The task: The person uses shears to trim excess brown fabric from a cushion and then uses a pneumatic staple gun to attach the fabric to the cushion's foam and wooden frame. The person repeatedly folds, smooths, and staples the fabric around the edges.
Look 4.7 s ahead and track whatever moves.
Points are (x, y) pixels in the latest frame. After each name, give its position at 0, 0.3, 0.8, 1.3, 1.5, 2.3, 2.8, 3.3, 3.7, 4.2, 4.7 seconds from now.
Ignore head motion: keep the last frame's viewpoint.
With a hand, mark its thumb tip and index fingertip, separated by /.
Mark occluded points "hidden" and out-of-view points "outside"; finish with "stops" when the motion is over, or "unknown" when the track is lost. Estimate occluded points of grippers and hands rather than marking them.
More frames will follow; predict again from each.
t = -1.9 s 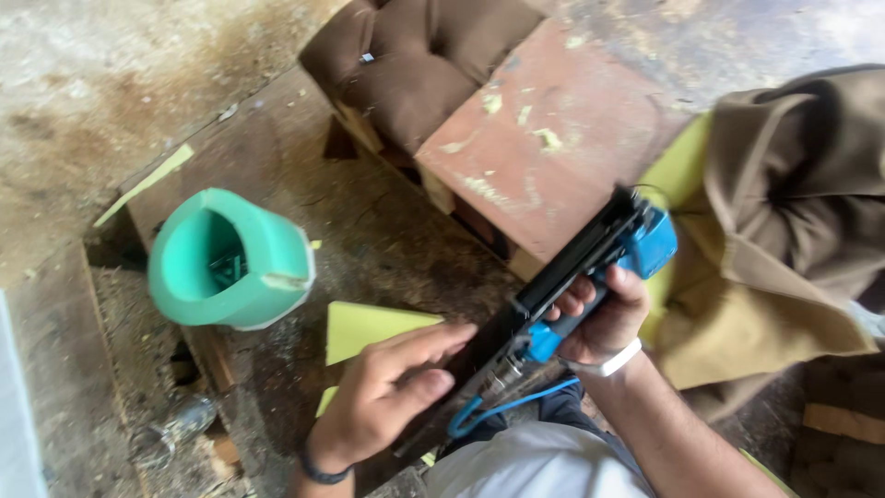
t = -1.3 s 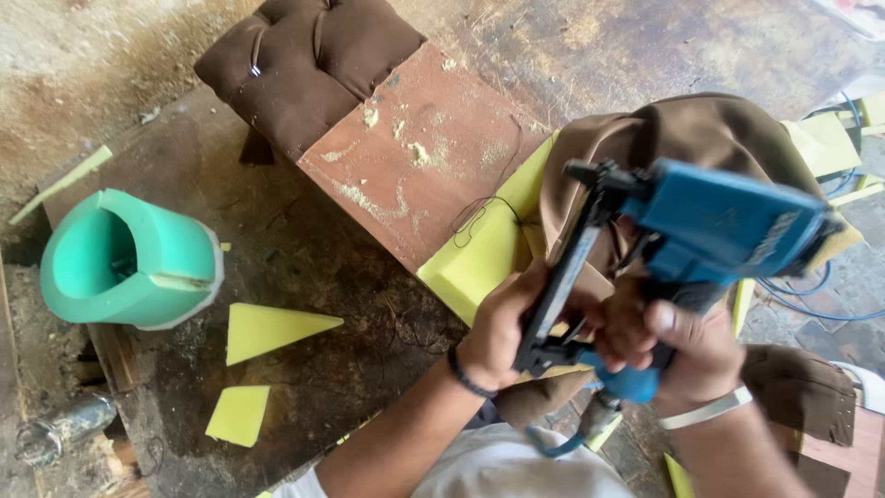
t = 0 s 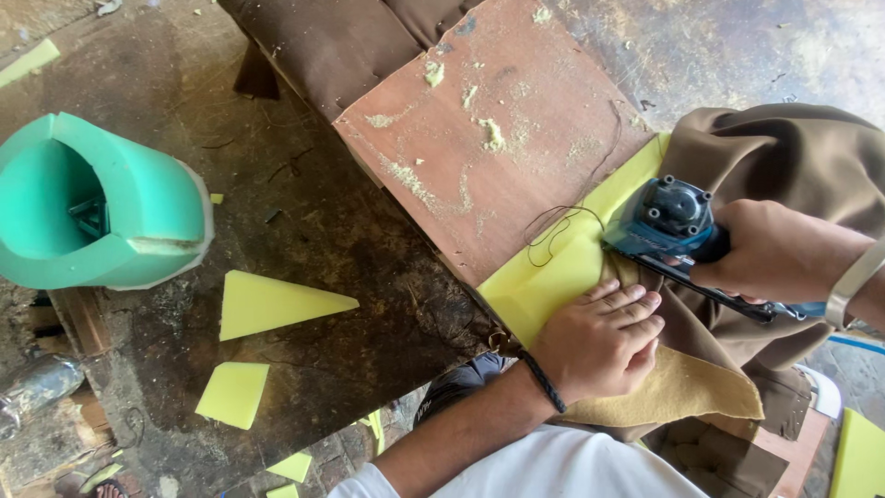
blue pneumatic staple gun: (684, 242) (705, 247) (669, 252) (758, 255) (751, 238) (764, 218) (771, 212) (782, 77) (674, 88) (666, 98) (666, 98)
large metal shears: hidden hidden hidden hidden hidden hidden hidden (556, 115) (556, 115) (533, 114) (651, 94)
brown fabric with tan backing: (754, 277) (752, 268) (767, 249) (749, 297) (751, 285) (700, 263) (709, 259) (695, 248) stops
dark tufting thread: (560, 228) (560, 228) (560, 228) (560, 228) (560, 228) (560, 228) (560, 228) (539, 216) (492, 199) (492, 200) (503, 191)
left hand: (649, 339)/(652, 318) (649, 338)/(651, 322) (655, 349)/(650, 328) (657, 351)/(656, 335) (666, 348)/(669, 334) (598, 316)/(590, 278) (594, 242)/(555, 226) (541, 229)/(538, 232) (495, 230)/(494, 234) (500, 232)/(500, 236) (510, 206)/(504, 209)
right hand: (696, 277)/(717, 277) (708, 287)/(729, 281) (673, 296)/(707, 286) (739, 293)/(737, 272) (748, 281)/(761, 279) (736, 222)/(735, 233) (751, 223)/(726, 227) (795, 114)/(766, 67) (633, 120)/(625, 94) (544, 157)/(537, 134) (673, 108)/(662, 87)

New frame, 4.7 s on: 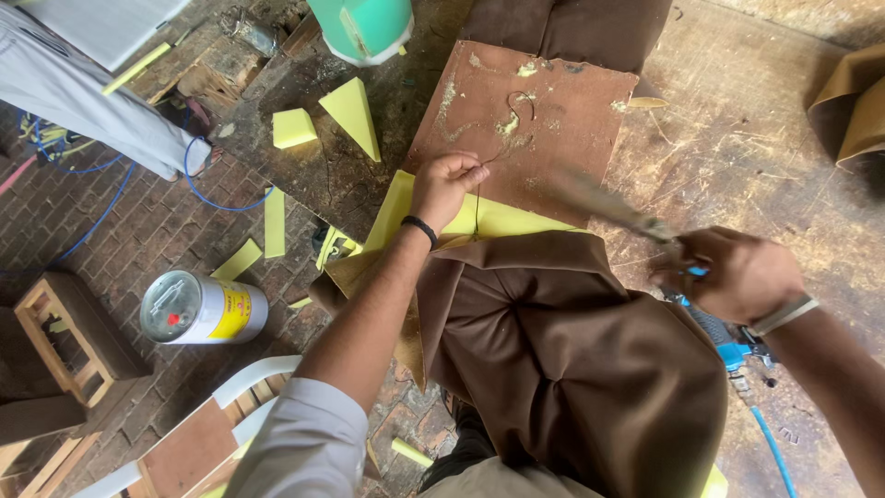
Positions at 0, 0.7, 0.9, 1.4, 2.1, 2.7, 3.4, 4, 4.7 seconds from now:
large metal shears: (643, 225) (592, 158) (577, 121) (570, 117) stops
brown fabric with tan backing: (553, 353) (553, 353) (553, 353) (522, 339) (506, 307) (478, 305) (524, 260) (514, 256) (519, 276)
dark tufting thread: (491, 159) (388, 150) hidden hidden hidden hidden hidden hidden hidden
dark tufting thread: hidden hidden hidden hidden hidden hidden hidden (438, 318) (374, 373)
left hand: (485, 172)/(482, 171) (389, 140)/(387, 135) (365, 220)/(296, 190) (382, 250)/(381, 251) (336, 210)/(351, 212) (285, 243)/(296, 252) (458, 314)/(442, 285) (433, 329)/(427, 346) (348, 419)/(342, 422)
right hand: (660, 268)/(681, 259) (601, 207)/(627, 208) (590, 164)/(618, 160) (469, 456)/(467, 384) (509, 324)/(512, 308) (443, 348)/(453, 308) (478, 259)/(479, 254) (452, 293)/(461, 286) (423, 316)/(450, 308)

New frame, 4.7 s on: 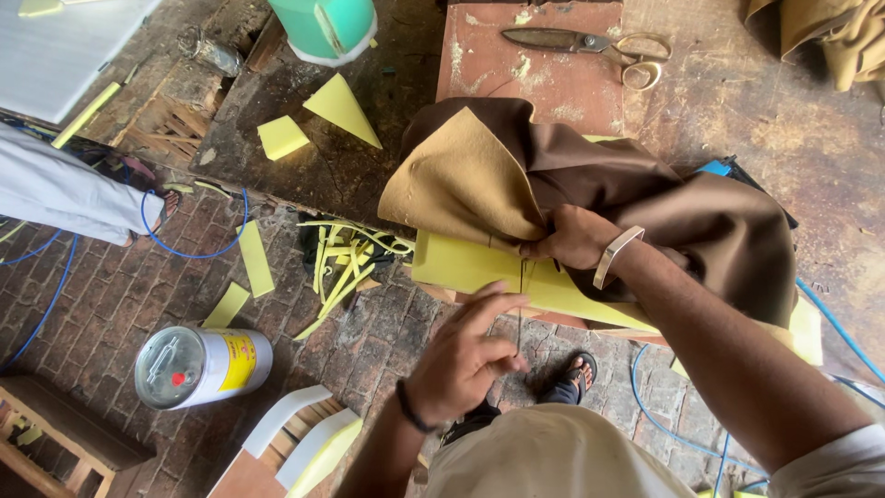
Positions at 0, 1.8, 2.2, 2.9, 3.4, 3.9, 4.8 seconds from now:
blue pneumatic staple gun: (725, 170) (725, 170) (725, 170) (707, 190) outside (580, 329) (611, 341)
brown fabric with tan backing: (588, 194) (573, 165) (574, 186) (552, 198) (600, 211) (617, 224) (646, 227)
dark tufting thread: (521, 304) (513, 283) stops
left hand: (519, 354)/(507, 366) (529, 234)/(534, 221) (531, 247)/(559, 235) (518, 247)/(542, 236) (529, 260)/(563, 257) (501, 259)/(530, 271) (531, 247)/(537, 254)
right hand: (521, 255)/(537, 245) (627, 96)/(644, 81) (721, 110)/(720, 111) (713, 212)/(739, 169) (785, 418)/(797, 426) (518, 334)/(534, 369) (569, 341)/(575, 357)

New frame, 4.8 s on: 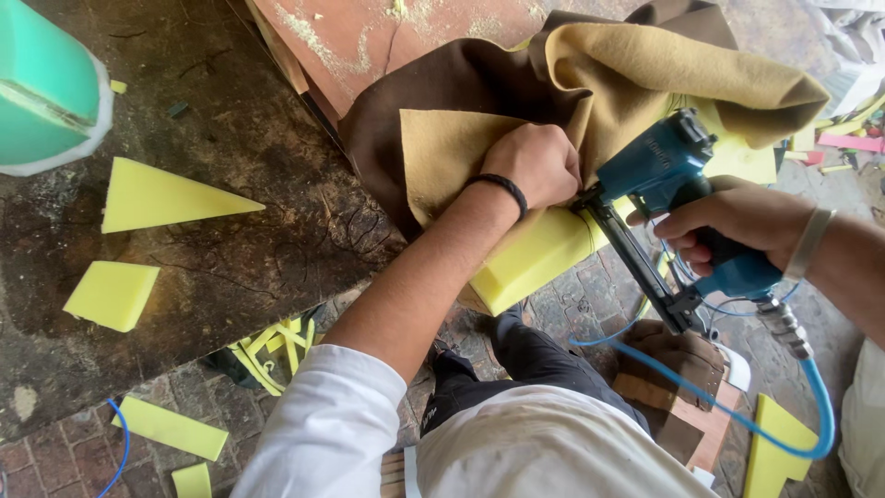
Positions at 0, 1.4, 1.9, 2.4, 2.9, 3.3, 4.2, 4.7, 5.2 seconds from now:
blue pneumatic staple gun: (671, 208) (662, 206) (646, 200) (648, 222) (640, 195) (673, 234) (604, 26) (586, 46) (586, 46)
brown fabric with tan backing: (574, 97) (565, 96) (566, 91) (552, 97) (563, 91) (567, 90) (483, 163) (505, 142) (479, 123)
dark tufting thread: (590, 235) (590, 235) (590, 235) (590, 235) (590, 235) (590, 235) (590, 235) (560, 230) (532, 225)
left hand: (572, 179)/(579, 181) (548, 187)/(560, 189) (561, 181)/(567, 184) (546, 168)/(556, 174) (559, 165)/(568, 167) (555, 170)/(568, 170) (492, 223)/(487, 209) (520, 181)/(530, 176) (524, 244)/(502, 260)
right hand: (665, 232)/(672, 239) (642, 239)/(661, 251) (657, 248)/(658, 245) (630, 254)/(613, 240) (643, 239)/(644, 241) (651, 261)/(671, 274) (596, 68)/(579, 30) outside outside

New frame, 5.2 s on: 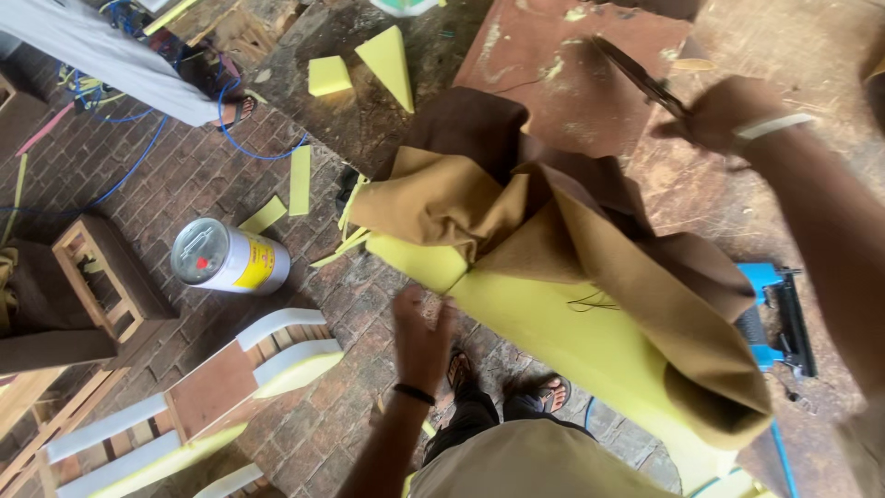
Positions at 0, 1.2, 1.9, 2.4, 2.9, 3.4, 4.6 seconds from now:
large metal shears: (661, 97) (508, 352) (577, 90) (562, 91) stops
brown fabric with tan backing: (546, 228) (546, 228) (518, 200) (492, 212) (505, 227) (490, 252) (499, 241)
dark tufting thread: (454, 284) (396, 265) hidden hidden hidden hidden hidden
left hand: (448, 297)/(429, 285) (393, 281)/(378, 261) (446, 224)/(421, 183) (408, 197)/(386, 156) (416, 260)/(437, 249) (510, 396)/(509, 314) (553, 300)/(543, 256)
right hand: (663, 141)/(693, 146) (521, 408)/(528, 417) (577, 134)/(596, 117) (439, 295)/(461, 219) (525, 365)/(545, 282) (557, 420)/(547, 361) (568, 377)/(549, 354)

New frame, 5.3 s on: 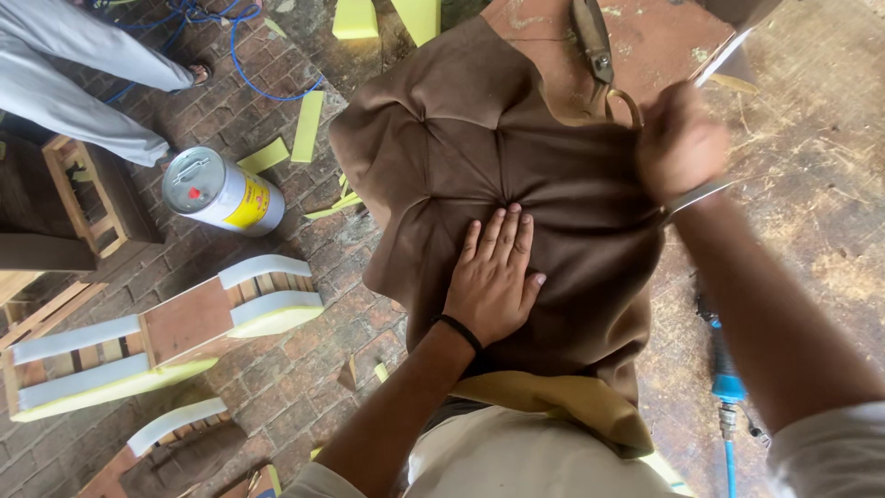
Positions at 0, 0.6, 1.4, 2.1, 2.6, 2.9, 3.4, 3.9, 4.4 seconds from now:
brown fabric with tan backing: (505, 214) (501, 212) (486, 189) (498, 183) (500, 182) (497, 185) (498, 185) (480, 159) (489, 163)
dark tufting thread: hidden hidden hidden (519, 284) (506, 326) (504, 307) (489, 312) stops
left hand: (537, 274)/(521, 217) (523, 321)/(527, 270) (487, 237)/(498, 228) (511, 302)/(502, 305) (482, 394)/(481, 396) (484, 326)/(491, 315) (514, 267)/(519, 268) (502, 280)/(526, 274) (499, 285)/(517, 275)
right hand: (632, 110)/(650, 110) (592, 239)/(594, 203) (522, 292)/(535, 271) (544, 258)/(520, 232) (531, 271)/(538, 244) (534, 280)/(532, 246) (542, 273)/(541, 242) (576, 214)/(590, 157) (688, 381)/(740, 368)

